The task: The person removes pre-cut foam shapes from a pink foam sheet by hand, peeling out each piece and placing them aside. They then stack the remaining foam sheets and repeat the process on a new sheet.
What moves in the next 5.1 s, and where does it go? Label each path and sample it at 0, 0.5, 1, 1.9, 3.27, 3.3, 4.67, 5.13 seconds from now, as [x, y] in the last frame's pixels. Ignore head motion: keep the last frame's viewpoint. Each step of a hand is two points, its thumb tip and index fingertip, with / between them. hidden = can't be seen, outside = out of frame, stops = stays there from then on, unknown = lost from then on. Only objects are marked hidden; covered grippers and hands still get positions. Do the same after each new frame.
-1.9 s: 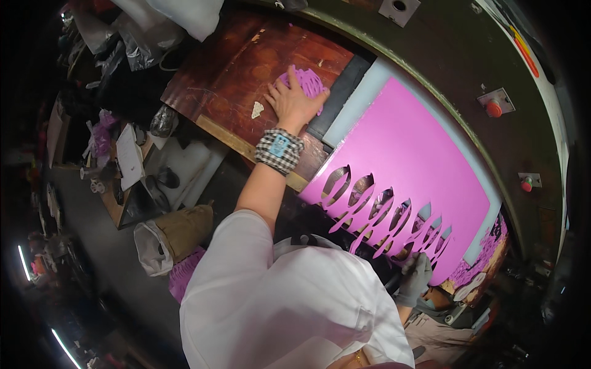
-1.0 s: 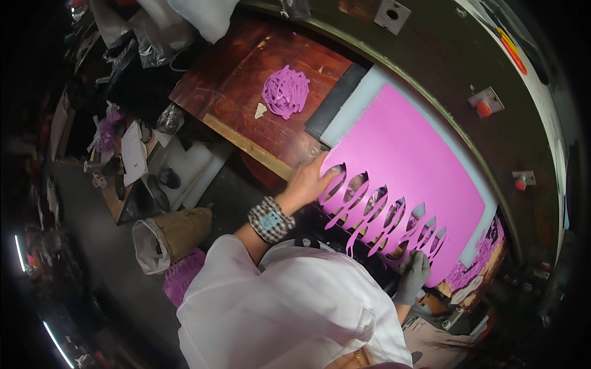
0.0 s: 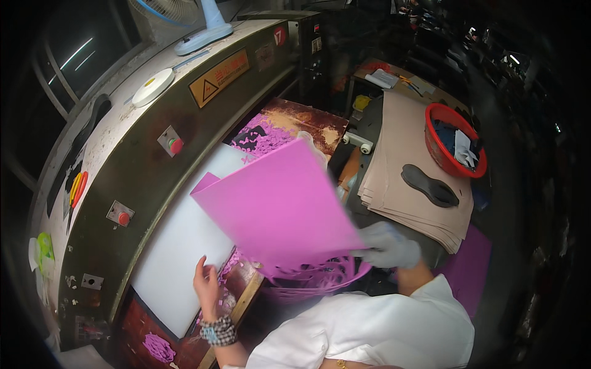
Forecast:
pink foam sheet with rows of cut-out holes: [282, 210] [418, 197] [425, 180] [223, 248] [385, 250] [395, 250] hidden [487, 267]
left hand: [214, 269]/[205, 258] [287, 209]/[275, 197] [330, 213]/[328, 211] [198, 340]/[193, 333] [324, 243]/[321, 242] [336, 241]/[334, 240] [532, 197]/[532, 197] [410, 289]/[406, 290]
right hand: [357, 255]/[346, 249] [498, 218]/[500, 204] [454, 132]/[446, 113] [288, 157]/[287, 157] [431, 314]/[430, 312] [439, 317]/[437, 315] [533, 284]/[534, 283] [392, 360]/[393, 360]

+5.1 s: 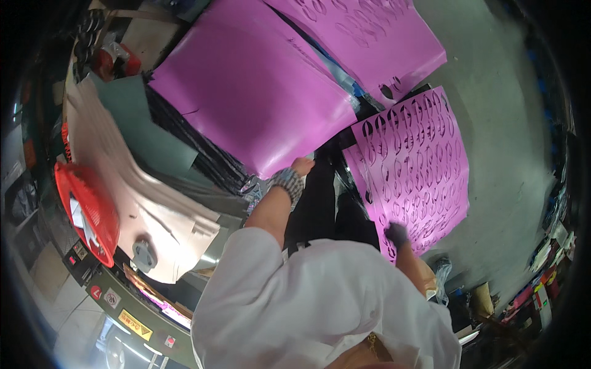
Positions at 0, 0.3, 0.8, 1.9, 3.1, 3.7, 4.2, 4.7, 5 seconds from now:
fresh pink foam sheet: [254, 88] [254, 88] [272, 113] [246, 96] [275, 296] [240, 308] [204, 326] [186, 335] [210, 361]
left hand: [313, 162]/[312, 163] [306, 133]/[309, 140] [306, 134]/[316, 137] [256, 158]/[259, 157] [337, 271]/[334, 266] [247, 332]/[229, 326] [226, 352]/[224, 352] [223, 337]/[222, 333] [258, 350]/[258, 345]
right hand: [386, 228]/[388, 223] [383, 222]/[380, 219] [368, 224]/[365, 223] [372, 223]/[370, 221] [317, 273]/[331, 258] [214, 367]/[208, 357] outside outside [176, 344]/[177, 339]

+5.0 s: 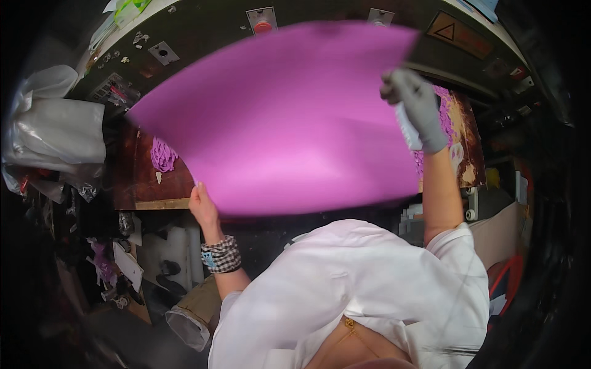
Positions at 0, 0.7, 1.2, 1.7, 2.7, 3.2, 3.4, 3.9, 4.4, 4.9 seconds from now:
fresh pink foam sheet: [291, 129] [294, 141] [299, 144] [301, 146] [302, 118] [295, 110] [299, 104] [314, 107] [305, 112] [306, 111]
white-backed metal cutting die: [457, 159] [457, 159] [457, 159] [457, 159] [457, 159] [457, 159] [457, 159] [457, 159] [454, 164] [440, 161]
left hand: [202, 182]/[212, 186] [183, 111]/[187, 114] [210, 179]/[210, 182] [199, 103]/[203, 110] [204, 138]/[207, 139] [200, 140]/[202, 137] [198, 141]/[199, 137] [193, 141]/[194, 142] stops
right hand: [401, 82]/[394, 83] [398, 92]/[400, 93] [403, 167]/[405, 176] [398, 72]/[401, 80] [400, 132]/[399, 130] [366, 105]/[391, 92] [361, 108]/[387, 96] [392, 129]/[403, 119] [442, 176]/[461, 172] [451, 177]/[439, 163]

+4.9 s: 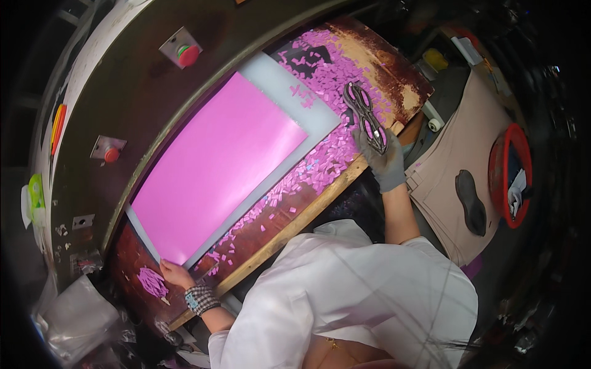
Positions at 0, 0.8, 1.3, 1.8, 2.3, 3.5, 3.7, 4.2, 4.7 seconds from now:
fresh pink foam sheet: [217, 168] [203, 180] [214, 191] stops
white-backed metal cutting die: [365, 117] [205, 188] [163, 222] [171, 229] hidden [178, 236] [183, 220] [219, 170] [214, 204]
pink foam cut-out piece: hidden hidden hidden hidden hidden hidden [188, 232] [189, 245] [186, 241]
red wooden sliding press table: [277, 214] [277, 214] [277, 214] [251, 222] [240, 223] [231, 272] stops
left hand: [163, 259]/[161, 257] [179, 249]/[172, 246] [181, 247]/[173, 243] [188, 262]/[180, 256] [201, 265]/[199, 262] [184, 256]/[189, 260] [187, 256]/[192, 260] [194, 263]/[193, 266] [211, 261]/[202, 255]
right hand: [387, 125]/[366, 119] [213, 199]/[210, 178] [177, 240]/[166, 227] [227, 185]/[234, 158] [268, 120]/[319, 88] [190, 255]/[176, 232] [183, 231]/[183, 213] [215, 191]/[220, 166] [225, 224]/[215, 210]

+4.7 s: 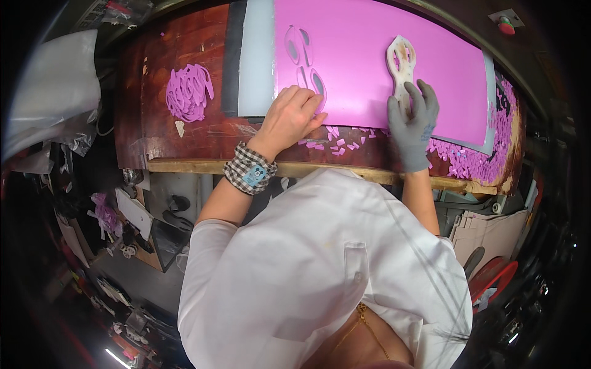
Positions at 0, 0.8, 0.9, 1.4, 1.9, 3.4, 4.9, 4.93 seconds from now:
pink foam cut-out piece: [306, 66] [302, 64] [303, 61] [311, 55] [306, 53] [298, 43] [303, 98] [305, 98]
left hand: [320, 112]/[322, 97] [299, 57]/[301, 67] [302, 52]/[299, 60] [303, 22]/[297, 34] [314, 56]/[313, 60] [291, 25]/[275, 21] [300, 98]/[297, 93] [302, 101]/[299, 97]
right hand: [392, 101]/[407, 84] [307, 70]/[303, 91] [309, 72]/[306, 92] [316, 65]/[319, 80] [319, 55]/[313, 74] [330, 109]/[327, 114] [312, 93]/[313, 81] [313, 94]/[314, 81]

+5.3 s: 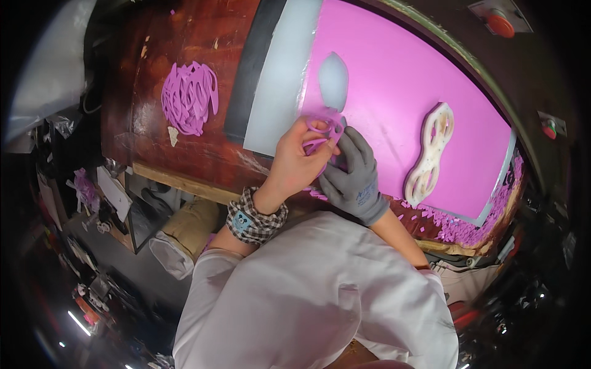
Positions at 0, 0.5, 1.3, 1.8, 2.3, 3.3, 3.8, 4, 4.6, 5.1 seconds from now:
pink foam cut-out piece: [323, 132] [311, 121] [310, 139] [306, 182] [293, 196] [275, 224] [284, 211] [272, 206] [264, 190] [185, 118]
left hand: [332, 137]/[335, 133] [313, 114]/[322, 122] [312, 139]/[306, 163] [306, 218]/[299, 234] [285, 232]/[284, 250] [259, 214]/[268, 236] [266, 200]/[275, 214] [266, 193]/[267, 182] [255, 167]/[261, 165] [177, 107]/[175, 101]
right hand: [330, 169]/[333, 164] [331, 126]/[325, 106] [328, 107]/[326, 98] [331, 102]/[326, 94] [326, 95]/[326, 90] [298, 203]/[280, 213] [284, 207]/[275, 206] [276, 209]/[269, 190] [269, 219]/[261, 216] [349, 200]/[339, 191]

